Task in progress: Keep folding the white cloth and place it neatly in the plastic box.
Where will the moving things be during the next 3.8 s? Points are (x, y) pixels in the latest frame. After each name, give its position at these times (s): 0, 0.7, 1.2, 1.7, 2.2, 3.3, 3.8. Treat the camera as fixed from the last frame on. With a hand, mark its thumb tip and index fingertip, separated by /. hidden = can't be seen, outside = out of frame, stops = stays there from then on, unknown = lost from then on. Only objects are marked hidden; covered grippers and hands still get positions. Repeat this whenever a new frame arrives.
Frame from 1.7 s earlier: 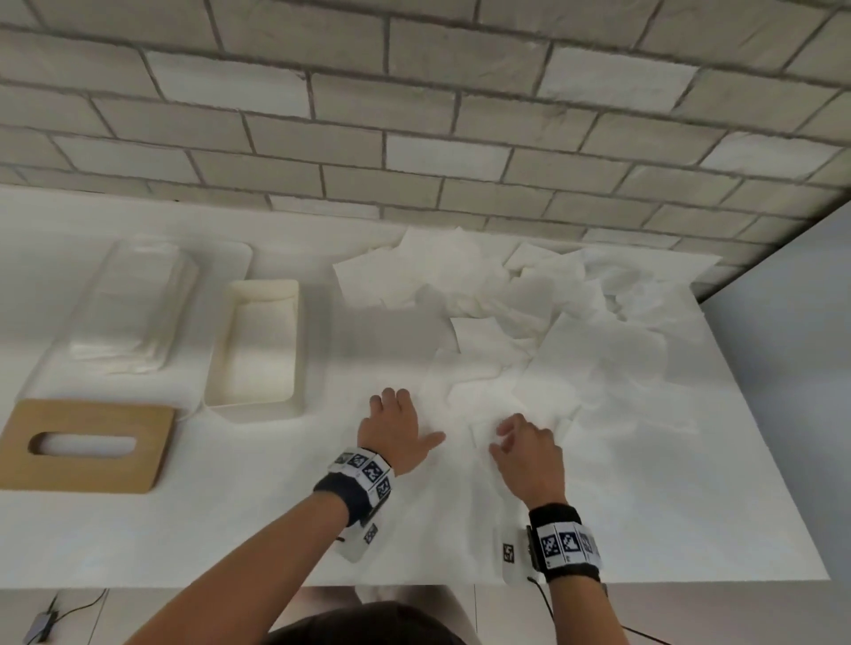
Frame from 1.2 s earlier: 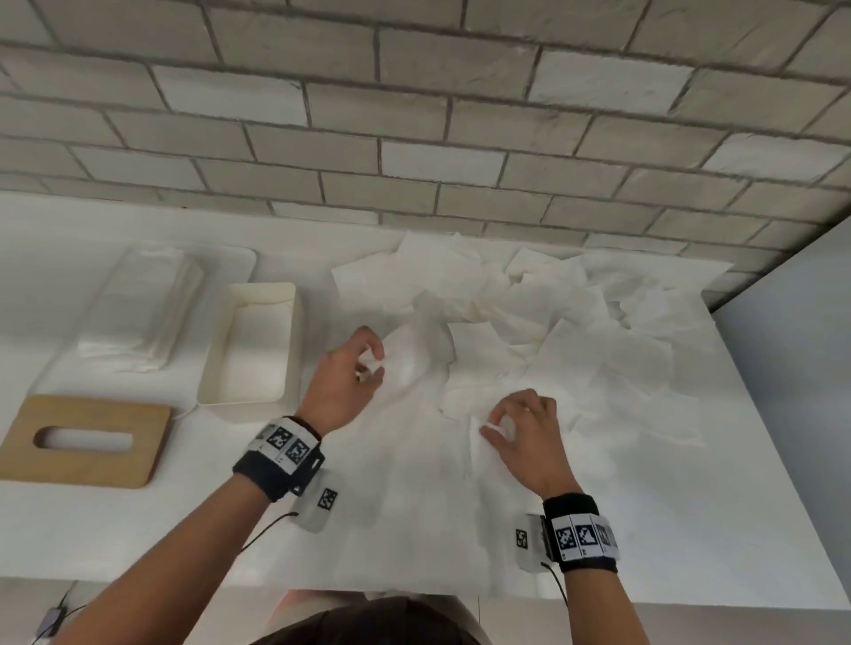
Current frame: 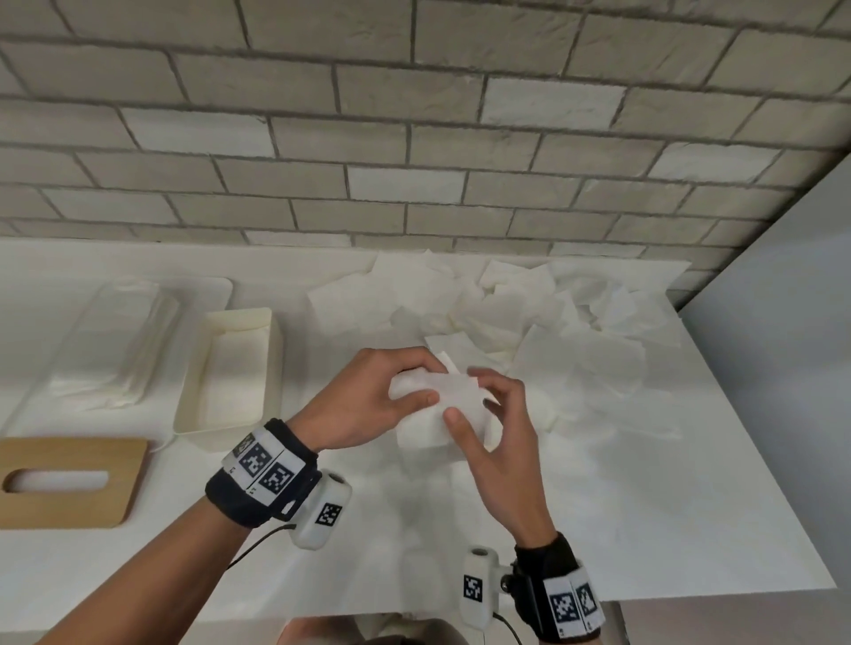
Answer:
white cloth sheet: (436, 407) (426, 366) (414, 359) hidden hidden hidden hidden
white cloth sheet: (552, 362) (553, 348) (513, 322) (403, 356) (243, 337) (223, 360) (223, 360)
left hand: (439, 394)/(448, 379) (415, 351)/(419, 347) (403, 327)/(407, 321) (361, 311)/(404, 315) (218, 286)/(227, 277) (272, 373)/(274, 356) (406, 403)/(396, 379)
right hand: (454, 413)/(473, 386) (538, 358)/(570, 376) (514, 338)/(518, 331) (408, 351)/(427, 332) (280, 351)/(296, 333) (447, 394)/(480, 394) (436, 376)/(444, 379)

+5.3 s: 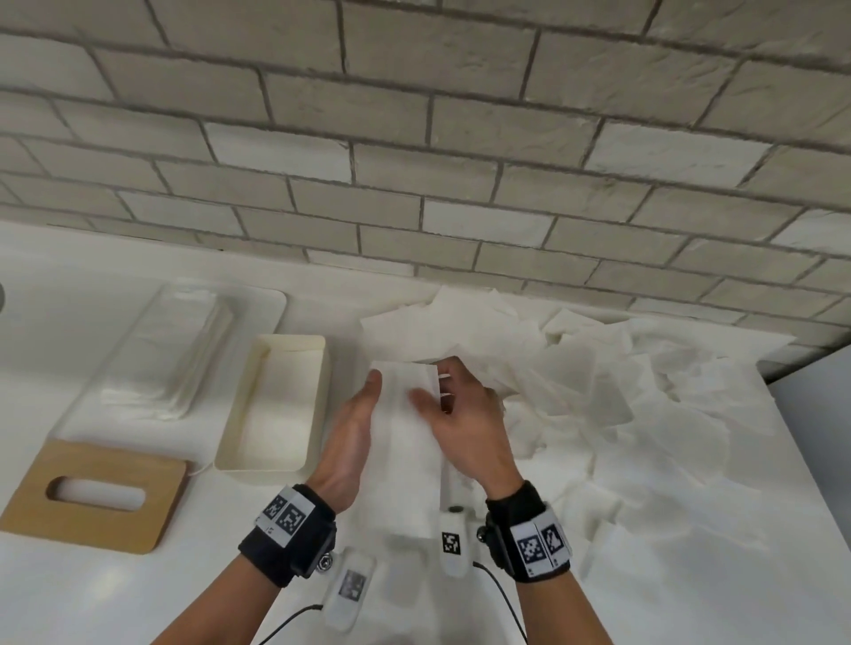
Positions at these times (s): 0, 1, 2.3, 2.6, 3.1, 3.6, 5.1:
white cloth sheet: (404, 446) (399, 430) (345, 496) (302, 473) (232, 436) hidden hidden
white cloth sheet: hidden (457, 364) (355, 417) (268, 431) (49, 427) (139, 436) (237, 406)
left hand: (378, 372)/(401, 373) (374, 392)/(387, 383) (326, 396)/(369, 401) (281, 395)/(310, 406) (224, 395)/(259, 405) (194, 393)/(232, 410) (247, 378)/(259, 371)
right hand: (413, 387)/(423, 377) (496, 367)/(502, 337) (381, 431)/(398, 371) (323, 375)/(342, 367) (190, 450)/(242, 352) (198, 451)/(244, 387) (264, 429)/(281, 410)

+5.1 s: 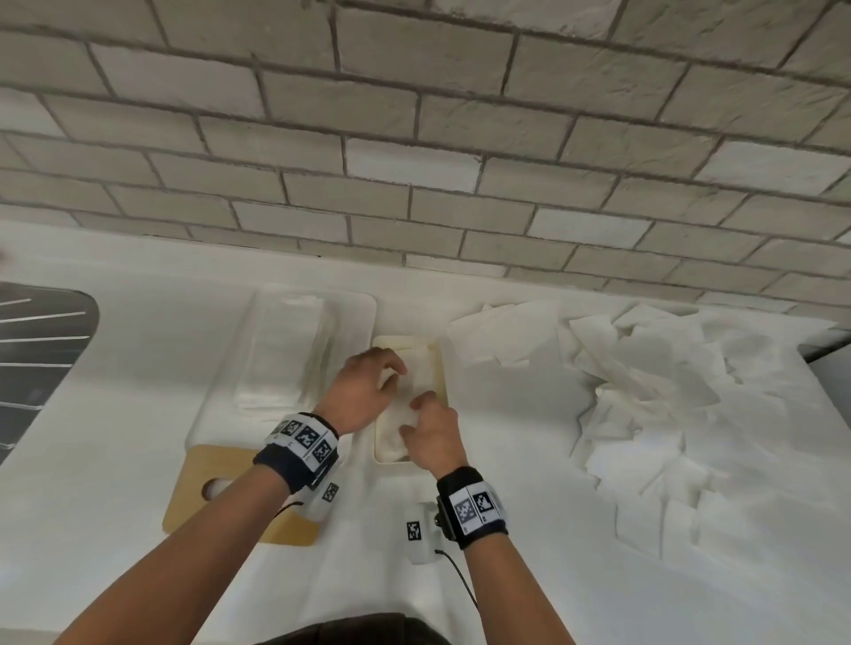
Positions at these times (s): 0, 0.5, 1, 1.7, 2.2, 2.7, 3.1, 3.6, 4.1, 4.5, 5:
white cloth sheet: (403, 403) (427, 400) (450, 403) (450, 403) (450, 403) (450, 403) (450, 403) hidden hidden hidden hidden
white cloth sheet: hidden hidden (514, 399) (514, 457) (527, 446) hidden hidden hidden hidden hidden hidden
white cloth sheet: (516, 332) (531, 326) (549, 389) (551, 423) (606, 408) (602, 480) (595, 419) (489, 382) (410, 400) (409, 406) (423, 422)
white cloth sheet: hidden hidden hidden hidden hidden hidden hidden hidden (530, 500) (530, 500) (502, 476)
left hand: (393, 377)/(402, 371) (429, 440)/(423, 369) (509, 430)/(508, 417) (509, 491)/(482, 453) (520, 444)/(520, 416) (564, 401)/(568, 392) (589, 382)/(558, 349) (456, 318)/(463, 302) (390, 371)/(401, 369) (417, 422)/(429, 392) (410, 464)/(435, 395)
right hand: (407, 424)/(414, 406) (497, 356)/(494, 342) (508, 444)/(498, 425) (565, 433)/(569, 422) (616, 410)/(619, 388) (593, 431)/(583, 417) (595, 386)/(585, 386) (508, 413)/(548, 371) (424, 426)/(417, 418) (435, 424)/(433, 420) (501, 440)/(496, 425)

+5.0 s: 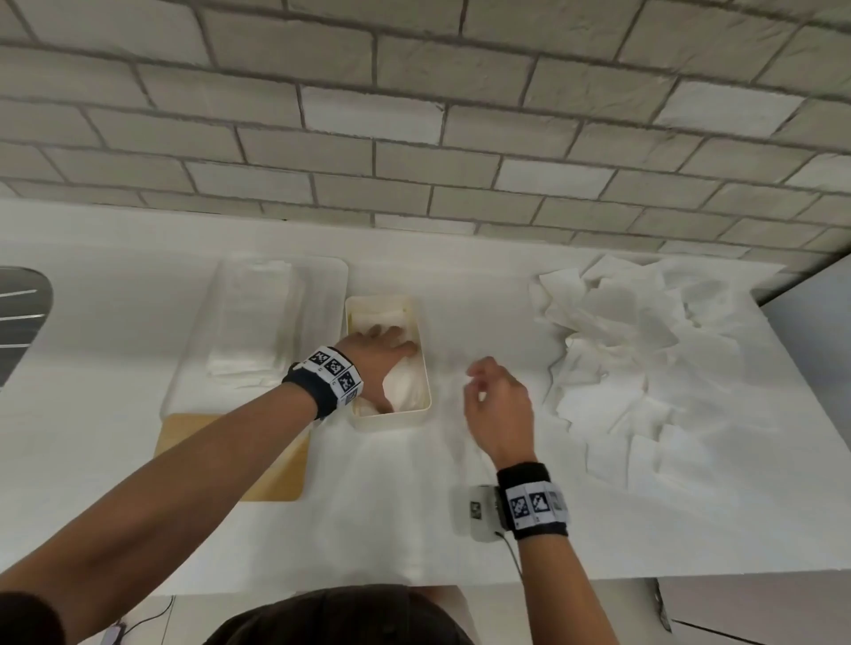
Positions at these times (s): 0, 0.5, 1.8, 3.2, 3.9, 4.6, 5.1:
white cloth sheet: (399, 376) (384, 318) hidden hidden hidden hidden hidden
white cloth sheet: (476, 419) (479, 373) (391, 367) (379, 361) stops
white cloth sheet: hidden hidden hidden (555, 367) (527, 362) (520, 384) (533, 379)
white cloth sheet: hidden hidden hidden hidden (596, 370) (569, 389) (582, 382)
left hand: (389, 417)/(410, 351) (462, 385)/(455, 334) (392, 373)/(408, 343) (540, 380)/(530, 384) (526, 358)/(520, 339) (514, 364)/(511, 351) (541, 353)/(559, 349)
right hand: (475, 387)/(469, 374) (475, 378)/(474, 370) (362, 431)/(372, 411) (576, 350)/(583, 358) (596, 355)/(606, 343) (581, 386)/(580, 388) (588, 352)/(594, 326)

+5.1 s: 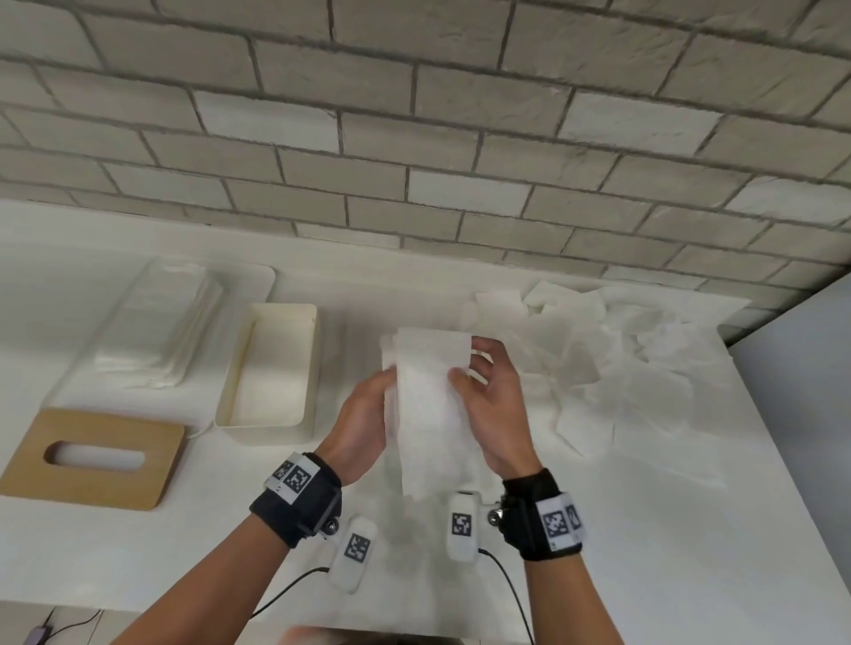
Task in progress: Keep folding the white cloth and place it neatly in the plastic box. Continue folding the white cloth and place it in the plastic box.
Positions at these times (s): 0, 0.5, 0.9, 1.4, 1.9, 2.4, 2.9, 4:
white cloth sheet: (433, 406) (336, 369) (251, 340) (257, 364) (272, 376) stops
white cloth sheet: hidden hidden hidden hidden hidden (411, 504) (399, 436) (374, 468)
white cloth sheet: hidden hidden hidden hidden hidden (459, 476) (482, 447) hidden
left hand: (402, 370)/(431, 369) (327, 352)/(346, 356) (264, 295)/(258, 281) (263, 377)/(276, 348) (296, 380)/(298, 346) (421, 495)/(408, 482) (381, 405)/(408, 387) (368, 439)/(380, 437)
right hand: (458, 373)/(464, 345) (365, 369)/(407, 333) (287, 369)/(291, 355) (278, 388)/(282, 367) (404, 411)/(405, 401) (479, 471)/(494, 474) (507, 445)/(505, 414) (446, 418)/(458, 423)

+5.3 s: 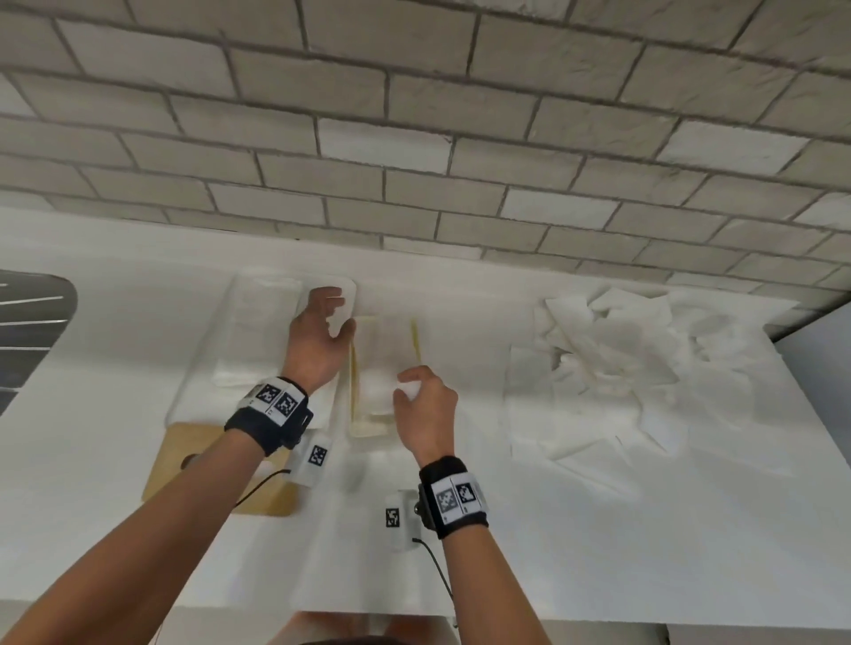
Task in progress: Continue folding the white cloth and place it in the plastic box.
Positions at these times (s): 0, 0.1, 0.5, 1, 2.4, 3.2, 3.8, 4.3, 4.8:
white cloth sheet: (382, 366) (381, 367) (395, 378) (404, 384) (404, 384) hidden hidden hidden hidden
white cloth sheet: (529, 396) (529, 396) (529, 396) (546, 405) (527, 393) hidden hidden hidden hidden
white cloth sheet: hidden hidden hidden hidden (555, 387) (437, 367) (425, 363) (425, 358) (381, 354)
left hand: (351, 322)/(341, 297) (356, 341)/(361, 323) (389, 410)/(394, 365) (527, 404)/(503, 397) (504, 369)/(523, 366) (422, 345)/(421, 339) (388, 300)/(430, 329) (422, 318)/(423, 317) (378, 296)/(373, 268)
right hand: (402, 390)/(399, 377) (394, 400)/(392, 381) (483, 381)/(486, 376) (541, 394)/(542, 383) (575, 424)/(582, 384) (467, 346)/(479, 367) (450, 336)/(455, 362) (457, 336)/(471, 337) (417, 375)/(415, 367)

